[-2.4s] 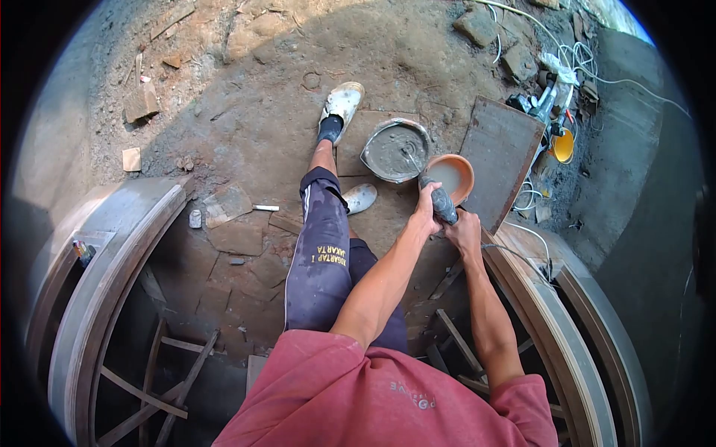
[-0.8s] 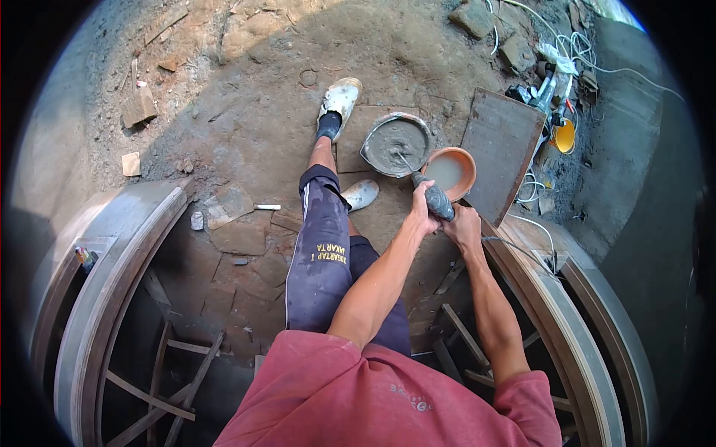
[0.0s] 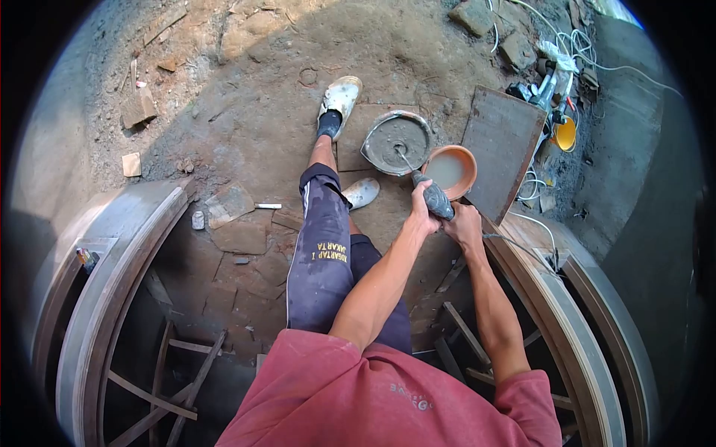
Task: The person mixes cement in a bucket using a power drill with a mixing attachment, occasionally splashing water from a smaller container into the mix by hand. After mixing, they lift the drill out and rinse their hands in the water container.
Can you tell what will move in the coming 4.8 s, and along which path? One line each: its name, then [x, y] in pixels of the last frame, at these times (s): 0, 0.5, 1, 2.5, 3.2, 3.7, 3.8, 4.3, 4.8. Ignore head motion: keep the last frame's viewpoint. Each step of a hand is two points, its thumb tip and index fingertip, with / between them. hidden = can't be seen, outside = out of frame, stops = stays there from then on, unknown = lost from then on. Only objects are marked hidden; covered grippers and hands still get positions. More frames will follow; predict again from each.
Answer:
grey power drill with mixing attachment: [436, 200] [430, 200] [427, 193] [450, 192] [438, 198] [432, 196] [431, 193] [437, 185] [448, 186]
left hand: [429, 178]/[438, 185] [424, 179]/[433, 186] [424, 170]/[431, 179] [444, 168]/[452, 181] [430, 172]/[439, 183] [424, 171]/[433, 181] [424, 168]/[432, 180] [431, 158]/[438, 170] [447, 162]/[450, 175]
right hand: [444, 215]/[449, 207] [438, 216]/[445, 208] [434, 207]/[441, 202] [450, 204]/[458, 200] [439, 209]/[448, 205] [432, 207]/[442, 203] [430, 205]/[442, 202] [437, 196]/[447, 192] [448, 200]/[458, 197]

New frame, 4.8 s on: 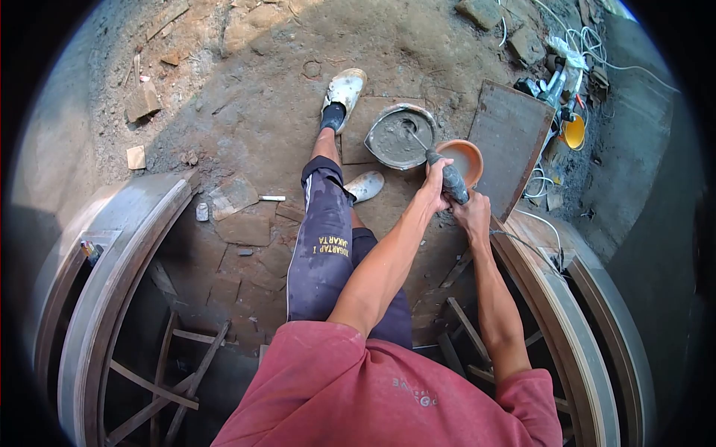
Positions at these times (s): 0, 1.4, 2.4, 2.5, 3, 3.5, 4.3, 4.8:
grey power drill with mixing attachment: [452, 181] [434, 185] [458, 183] [459, 185] [450, 195] [437, 192] [443, 175] [456, 179]
left hand: [450, 157]/[454, 170] [428, 160]/[436, 172] [457, 158]/[460, 173] [458, 161]/[461, 176] [446, 170]/[450, 182] [433, 169]/[439, 180] [442, 149]/[445, 162] [453, 152]/[454, 166]
right hand: [452, 196]/[462, 193] [433, 197]/[445, 194] [455, 194]/[467, 194] [456, 197]/[467, 197] [447, 207]/[456, 205] [434, 205]/[447, 202] [442, 188]/[453, 184] [453, 191]/[462, 190]

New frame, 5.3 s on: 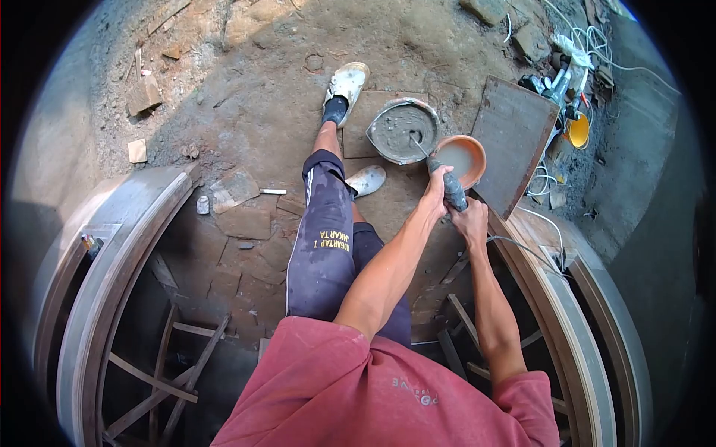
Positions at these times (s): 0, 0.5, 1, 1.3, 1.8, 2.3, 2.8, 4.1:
left hand: [450, 165]/[451, 176] [437, 162]/[443, 175] [442, 153]/[448, 168] [444, 156]/[450, 171] [439, 154]/[447, 168] [442, 155]/[445, 169] stops

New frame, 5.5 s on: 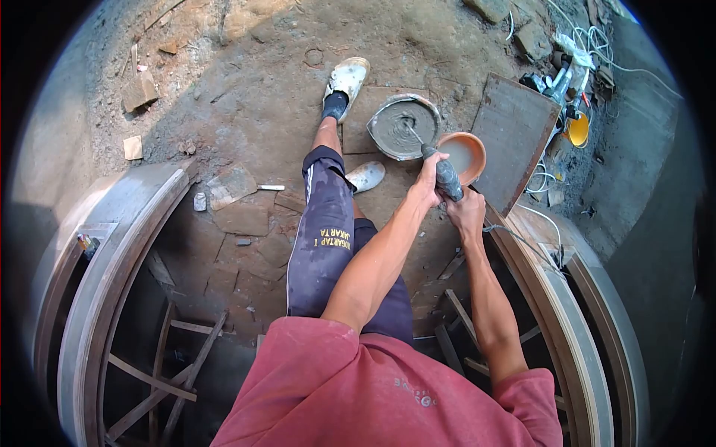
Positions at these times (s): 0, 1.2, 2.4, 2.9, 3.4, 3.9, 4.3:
grey power drill with mixing attachment: [446, 178] [431, 212] [411, 211] [417, 193] stops
left hand: [445, 151]/[450, 165] [436, 190]/[443, 205] [408, 198]/[422, 212] [414, 178]/[429, 192] [420, 172]/[432, 184] stops
right hand: [446, 191]/[457, 190] [502, 184]/[491, 187] [432, 137]/[425, 135] [518, 43]/[526, 43] [419, 14]/outside [369, 69]/[337, 73] [312, 194]/[317, 175]

